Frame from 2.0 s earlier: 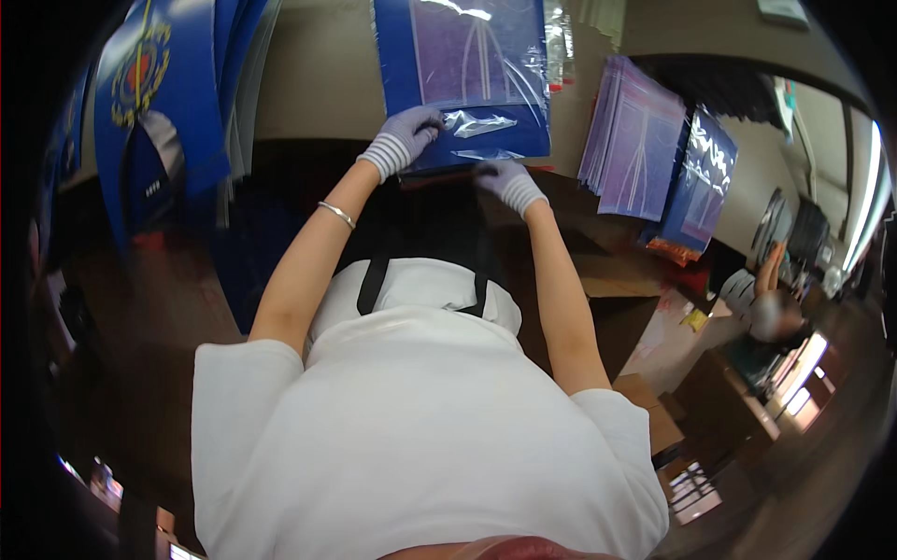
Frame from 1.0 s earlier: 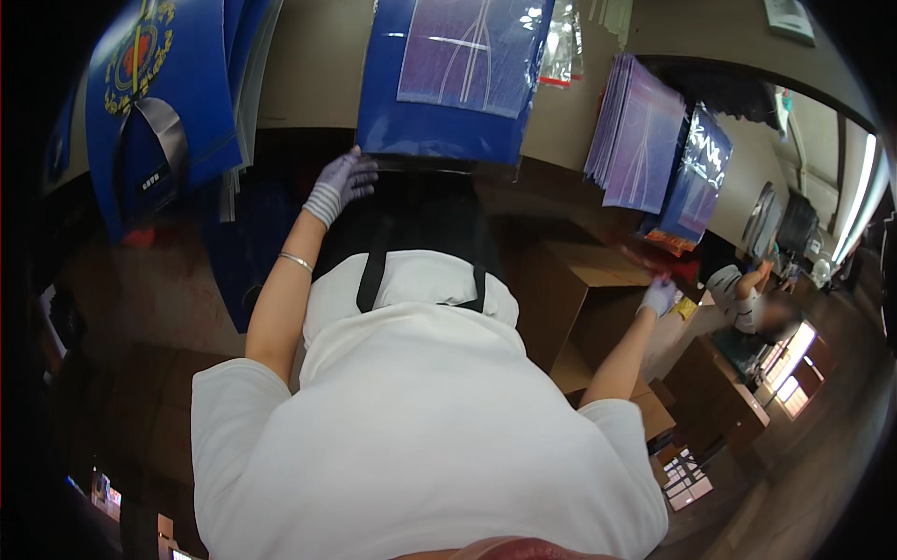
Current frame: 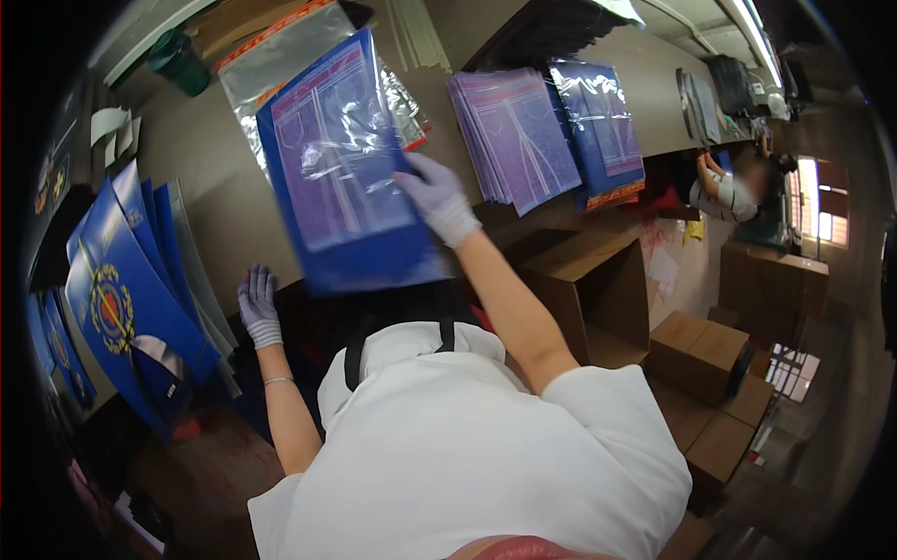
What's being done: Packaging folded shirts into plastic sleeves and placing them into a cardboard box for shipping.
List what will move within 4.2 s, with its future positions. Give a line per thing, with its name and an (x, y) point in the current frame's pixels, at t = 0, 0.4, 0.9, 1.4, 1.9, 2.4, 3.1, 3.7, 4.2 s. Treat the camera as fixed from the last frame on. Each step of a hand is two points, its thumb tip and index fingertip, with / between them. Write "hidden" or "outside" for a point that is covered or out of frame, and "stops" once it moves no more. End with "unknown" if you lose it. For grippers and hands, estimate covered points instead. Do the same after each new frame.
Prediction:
blue paper shirt and purple trousers in plastic sleeve: (348, 168) (638, 118) (592, 118) (598, 128) stops
blue paper shirt with gold emblem: (129, 308) (129, 308) (113, 331) (54, 266) (510, 181) (484, 195) (443, 187) (424, 232) (432, 201)
clear plastic sleeve with red trim: (259, 91) (259, 91) (259, 91) (259, 91) (259, 91) (317, 103) (292, 81) (305, 87) (302, 98)
left hand: (239, 288)/(249, 270) (227, 298)/(238, 283) (177, 292)/(152, 286) (96, 416)/(78, 370) (331, 219)/(334, 201) (327, 165)/(327, 167) (264, 91)/(262, 94) (328, 131)/(314, 125) (296, 193)/(283, 184)
right hand: (395, 178)/(399, 161) (673, 172)/(675, 158) (583, 154)/(583, 135) (509, 191)/(476, 194) (590, 259)/(592, 242) (501, 277)/(506, 270) (508, 266)/(509, 255) (515, 258)/(506, 251) (509, 244)/(502, 233)

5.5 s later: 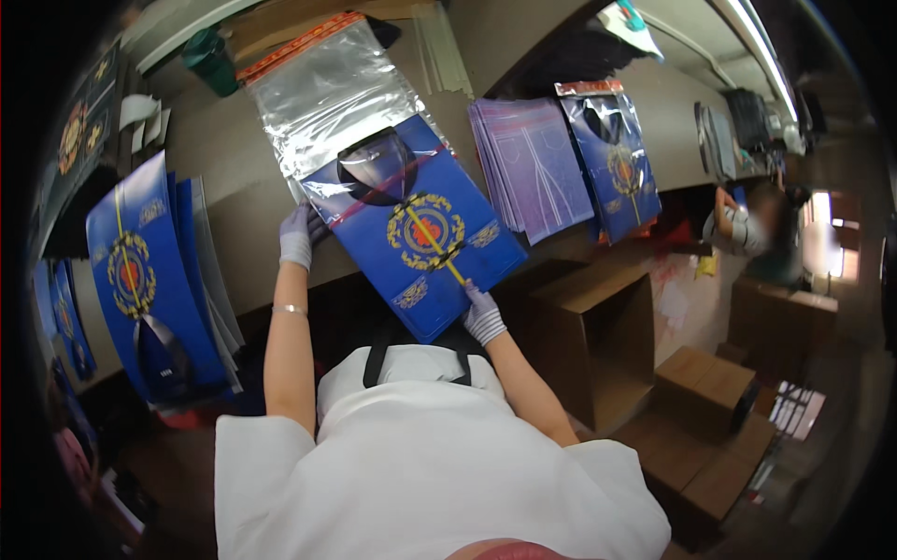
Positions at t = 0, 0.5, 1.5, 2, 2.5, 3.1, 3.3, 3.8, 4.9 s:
blue paper shirt with gold emblem: (418, 224) (409, 225) (427, 222) (442, 146) (396, 161) (413, 149) (421, 145) (401, 186) (378, 188)
clear plastic sleeve with red trim: (343, 119) (345, 122) (425, 215) (439, 136) (392, 157) (410, 145) (419, 141) (397, 182) (378, 188)
purple paper trousers: (535, 165) (535, 165) (535, 165) (535, 165) (535, 165) (616, 262) (522, 269) (394, 174) (379, 198)
left hand: (310, 203)/(314, 202) (312, 192)/(309, 193) (379, 311)/(374, 315) (386, 326)/(392, 326) (379, 289)/(381, 285) (416, 204)/(417, 203) (429, 199)/(430, 196) (409, 245)/(413, 237) (335, 280)/(343, 280)
right hand: (468, 278)/(462, 276) (444, 131)/(445, 126) (496, 293)/(496, 289) (498, 304)/(492, 283) (556, 250)/(546, 264) (578, 335)/(578, 327) (514, 346)/(513, 338) (427, 259)/(419, 250) (533, 269)/(538, 264)

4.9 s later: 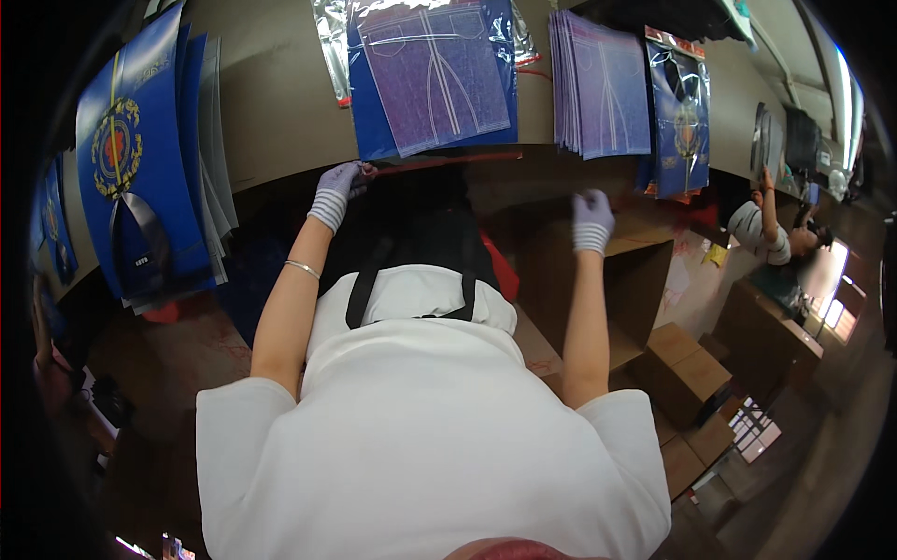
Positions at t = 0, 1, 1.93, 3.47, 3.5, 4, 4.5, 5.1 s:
blue paper shirt with gold emblem: (432, 70) (430, 68) (416, 47) (720, 110) stops
clear plastic sleeve with red trim: (432, 70) (430, 68) (416, 41) (720, 110) stops
purple paper trousers: (435, 77) (432, 68) (420, 65) (728, 102) stops
blue paper shirt with gold emblem: (133, 161) (133, 161) (133, 161) (127, 151) (125, 159) hidden (601, 142) (587, 129)
left hand: (355, 163)/(364, 165) (354, 162)/(363, 165) (315, 127)/(354, 117) (201, 145)/(176, 138) (187, 150)/(156, 147) (86, 180)/(89, 124) (510, 176)/(530, 169) (413, 62)/(414, 59)
right hand: (577, 198)/(583, 194) (367, 176)/(369, 167) (435, 165)/(428, 158) (647, 72)/(639, 67) (634, 75)/(624, 72) (561, 149)/(523, 147) (643, 243)/(638, 222) (603, 224)/(587, 207)

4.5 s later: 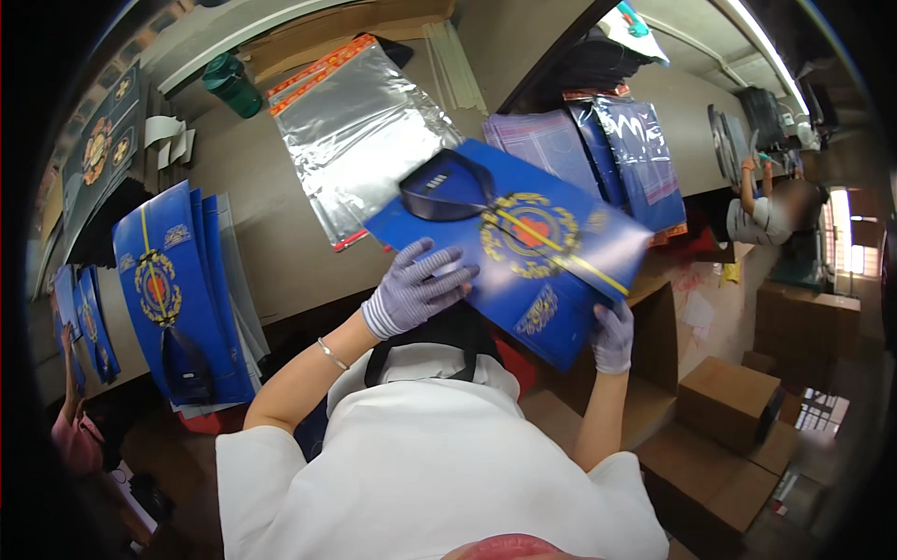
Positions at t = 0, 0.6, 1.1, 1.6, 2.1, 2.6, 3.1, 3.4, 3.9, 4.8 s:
blue paper shirt with gold emblem: (516, 241) (535, 222) (589, 216) (500, 242) (571, 257) (485, 237) (485, 238) (484, 244) (475, 231) (418, 240)
left hand: (459, 288)/(470, 280) (387, 198)/(387, 194) (405, 193)/(405, 194) (399, 182)/(397, 186) (369, 149)/(360, 155) (365, 203)/(359, 191) (345, 220)/(340, 218) (337, 224)/(332, 221) (369, 226)/(369, 220) (334, 221)/(333, 222)
right hand: (602, 305)/(595, 288) (577, 298)/(563, 286) (603, 317)/(602, 304) (536, 327)/(543, 318) (633, 329)/(628, 310) (548, 291)/(544, 278) (553, 293)/(548, 279) (548, 301)/(545, 287) (520, 294)/(517, 283) (467, 163)/(469, 160)

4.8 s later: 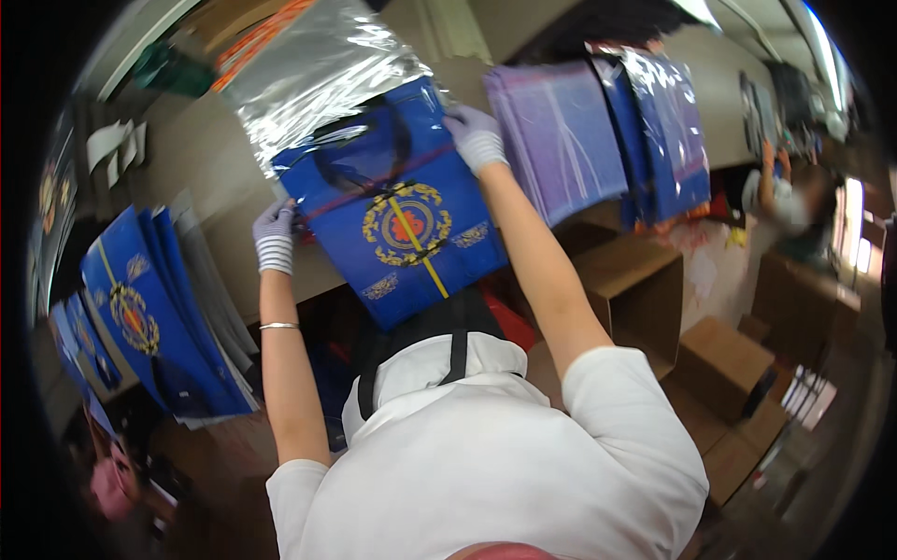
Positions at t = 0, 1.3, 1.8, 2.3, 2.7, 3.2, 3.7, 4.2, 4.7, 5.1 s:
blue paper shirt with gold emblem: (392, 207) (401, 220) (392, 229) (380, 144) (404, 149) (401, 133) (424, 181) (397, 215) (383, 222) (365, 222)
clear plastic sleeve with red trim: (336, 98) (366, 139) (388, 223) (376, 139) (402, 145) (397, 128) (421, 178) (397, 215) (383, 222) (365, 222)
purple paper trousers: (563, 137) (563, 137) (563, 137) (563, 137) (576, 154) (588, 270) (412, 166) (385, 201) (378, 221) (364, 224)
left hand: (293, 200)/(294, 199) (316, 241)/(310, 233) (367, 371)/(367, 362) (398, 379)/(402, 377) (411, 265)/(409, 257) (419, 193)/(417, 188) (436, 270)/(435, 260) (343, 296)/(353, 299) (346, 284)/(354, 288) (322, 282)/(353, 271)
right hand: (447, 119)/(450, 114) (468, 166)/(470, 162) (499, 297)/(485, 294) (447, 279)/(435, 253) (582, 203)/(568, 229) (575, 341)/(572, 336) (443, 254)/(435, 246) (410, 305)/(407, 294) (487, 266)/(491, 254) (507, 320)/(506, 309)

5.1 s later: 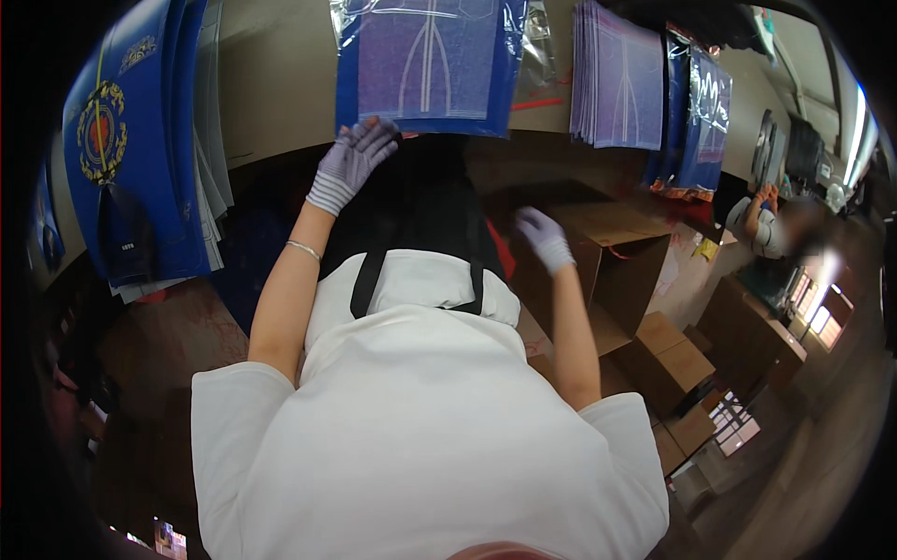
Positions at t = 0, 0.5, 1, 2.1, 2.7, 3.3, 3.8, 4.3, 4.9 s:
blue paper shirt with gold emblem: (428, 59) (448, 29) (733, 160) (712, 117) (726, 135) stops
clear plastic sleeve with red trim: (428, 59) (449, 25) (737, 155) (712, 117) (726, 135) stops
purple paper trousers: (428, 59) (432, 49) (714, 170) hidden hidden hidden hidden hidden hidden
blue paper shirt with gold emblem: (119, 143) (119, 143) (119, 143) (98, 128) (611, 185) (578, 156) (612, 147) (678, 159) (562, 164)
clear plastic sleeve with red trim: (452, 17) (452, 17) (452, 17) (452, 17) (452, 17) (445, 13) (501, 16) (501, 16) (436, 10)
left hand: (341, 121)/(378, 121) (297, 91)/(326, 77) (285, 95)/(315, 82) (91, 133)/(86, 138) (507, 152)/(517, 143) (446, 62)/(439, 56) (540, 98)/(541, 86) (539, 101)/(536, 82) (435, 43)/(430, 46)
right hand: (520, 223)/(519, 213) (529, 62)/(534, 57) (776, 243)/(780, 236) (666, 103)/(682, 91) (681, 217)/(632, 183) (610, 231)/(618, 209) (649, 248)/(649, 218) (648, 255)/(662, 250) (597, 261)/(606, 249)

